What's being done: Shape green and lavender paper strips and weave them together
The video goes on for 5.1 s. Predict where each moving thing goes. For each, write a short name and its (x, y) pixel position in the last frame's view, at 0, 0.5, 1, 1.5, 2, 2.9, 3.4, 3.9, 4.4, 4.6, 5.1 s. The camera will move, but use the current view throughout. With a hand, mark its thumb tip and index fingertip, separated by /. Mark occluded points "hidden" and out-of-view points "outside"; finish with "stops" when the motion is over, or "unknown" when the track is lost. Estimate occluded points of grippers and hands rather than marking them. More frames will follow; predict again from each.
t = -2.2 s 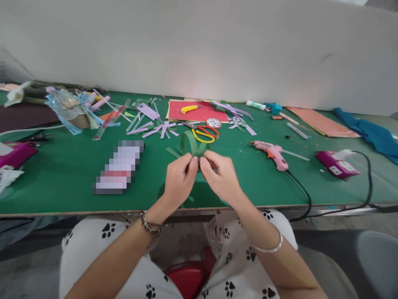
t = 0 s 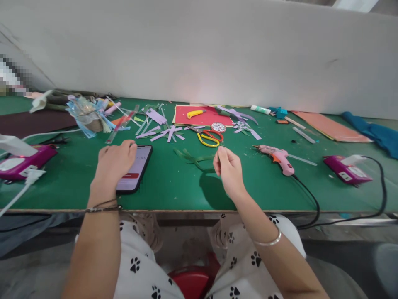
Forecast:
narrow green paper strip: (198, 159) (202, 159) (195, 159) (197, 169) (202, 167) (203, 172) (200, 185) (203, 179) (209, 174) (204, 176) (202, 174)
narrow green paper strip: (203, 168) (176, 164) stops
right hand: (219, 144)/(219, 164) (193, 186)/(197, 197) (199, 169)/(200, 150) (199, 168)/(199, 166) (209, 163)/(209, 155) (203, 163)/(204, 159) (209, 163)/(211, 165) (208, 158)/(207, 168) (213, 159)/(210, 154) (204, 181)/(198, 174) (210, 177)/(209, 180)

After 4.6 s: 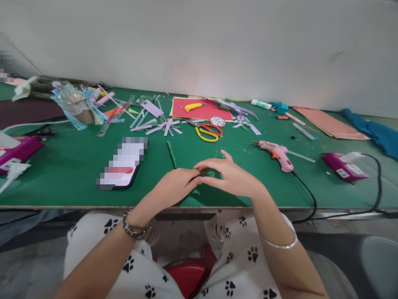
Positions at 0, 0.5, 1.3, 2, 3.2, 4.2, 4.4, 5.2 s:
narrow green paper strip: (201, 172) (200, 170) (197, 165) (196, 163) (194, 154) (198, 142) (203, 143) (204, 172)
left hand: (202, 178)/(198, 188) (193, 169)/(193, 171) (196, 165)/(192, 167) (191, 161)/(192, 168) (172, 149)/(174, 157) (166, 144)/(168, 149) (172, 148)/(173, 152) (205, 175)/(202, 191)
right hand: (202, 177)/(195, 170) (208, 173)/(207, 176) (201, 167)/(200, 175) (201, 167)/(202, 173) (218, 160)/(217, 171) (231, 141)/(232, 146) (238, 135)/(241, 140) (205, 162)/(207, 171)

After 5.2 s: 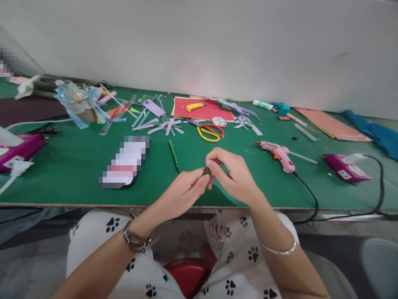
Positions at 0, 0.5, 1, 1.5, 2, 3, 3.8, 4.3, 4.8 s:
narrow green paper strip: (207, 172) (213, 167) (210, 166) (212, 165) (214, 162) (211, 166) (206, 167) (175, 145) (186, 142)
narrow green paper strip: (175, 159) (175, 159) (175, 159) (175, 159) (175, 159) (175, 159) (175, 159) (186, 174) (213, 150)
left hand: (208, 175)/(205, 191) (208, 175)/(206, 191) (195, 167)/(196, 188) (202, 175)/(199, 188) (200, 174)/(197, 185) (206, 173)/(209, 188) (205, 171)/(201, 185) (170, 151)/(171, 158) (148, 143)/(146, 134)
right hand: (208, 162)/(210, 170) (227, 145)/(233, 161) (238, 138)/(242, 155) (236, 139)/(240, 155) (237, 139)/(240, 154) (223, 145)/(229, 159) (215, 153)/(219, 165) (196, 177)/(195, 174) (229, 155)/(227, 158)

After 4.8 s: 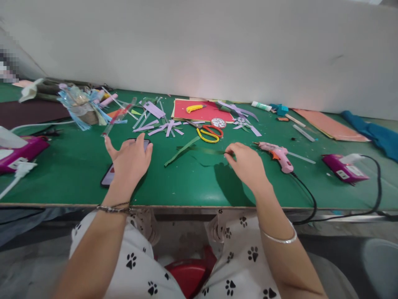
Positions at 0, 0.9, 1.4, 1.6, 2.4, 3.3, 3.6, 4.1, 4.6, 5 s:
narrow green paper strip: (211, 151) (228, 133) (207, 180) (211, 151) (188, 185) (220, 181) (210, 186) (214, 179) (208, 166) (204, 168)
left hand: (149, 144)/(146, 135) (195, 176)/(195, 163) (203, 171)/(196, 141) (204, 171)/(201, 158) (197, 157)/(192, 172) (217, 185)/(216, 203) (219, 199)/(208, 215) (206, 181)/(208, 194) (195, 170)/(192, 182) (195, 173)/(192, 187)
right hand: (227, 156)/(226, 159) (253, 137)/(251, 144) (208, 162)/(204, 162) (200, 163)/(195, 166) (202, 165)/(202, 166) (213, 161)/(206, 161) (217, 158)/(209, 158) (228, 182)/(224, 179) (221, 162)/(225, 167) (210, 165)/(206, 158)

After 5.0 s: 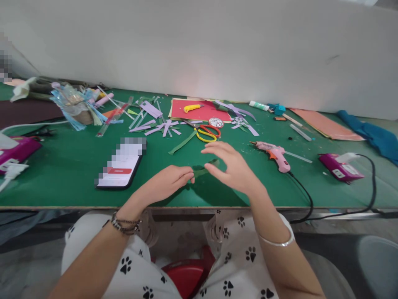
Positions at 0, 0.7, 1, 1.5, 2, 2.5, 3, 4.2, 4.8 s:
narrow green paper strip: (200, 168) (196, 165) (195, 168) (195, 166) (195, 169) (193, 171) (194, 169) (208, 155) (206, 178)
left hand: (192, 173)/(189, 187) (190, 166)/(187, 168) (193, 169)/(193, 169) (195, 169)/(193, 176) (193, 169)/(195, 180) (191, 169)/(190, 180) (188, 163)/(179, 182) (183, 163)/(178, 180) (199, 173)/(203, 177)
right hand: (207, 165)/(202, 158) (205, 165)/(210, 173) (197, 171)/(199, 177) (198, 168)/(202, 179) (198, 168)/(201, 181) (197, 170)/(199, 181) (200, 171)/(200, 181) (231, 143)/(233, 157) (211, 169)/(224, 183)

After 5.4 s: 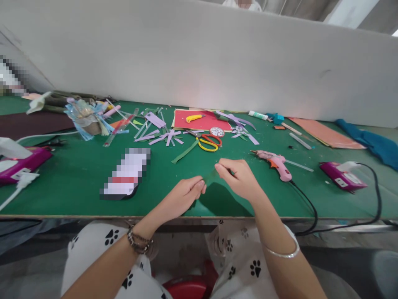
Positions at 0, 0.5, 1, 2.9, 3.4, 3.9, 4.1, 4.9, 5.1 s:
narrow green paper strip: (210, 178) (209, 175) (210, 177) hidden (186, 162) (183, 169) (177, 162) stops
wide green paper piece: (221, 117) (221, 117) (221, 117) (221, 117) (227, 107) (216, 113) (214, 161) (202, 170) (207, 179)
long lavender paper strip: (231, 118) (231, 118) (231, 118) (231, 118) (217, 106) (218, 111) stops
left hand: (203, 181)/(200, 196) (197, 179)/(193, 194) (195, 187)/(186, 199) unknown
right hand: (215, 165)/(228, 178) (224, 162)/(236, 173) (227, 163)/(239, 172) (223, 118)/(225, 118) (226, 102)/(229, 101) (227, 122)/(223, 126) (219, 166)/(216, 169) (215, 174)/(215, 179) (214, 177)/(215, 184)

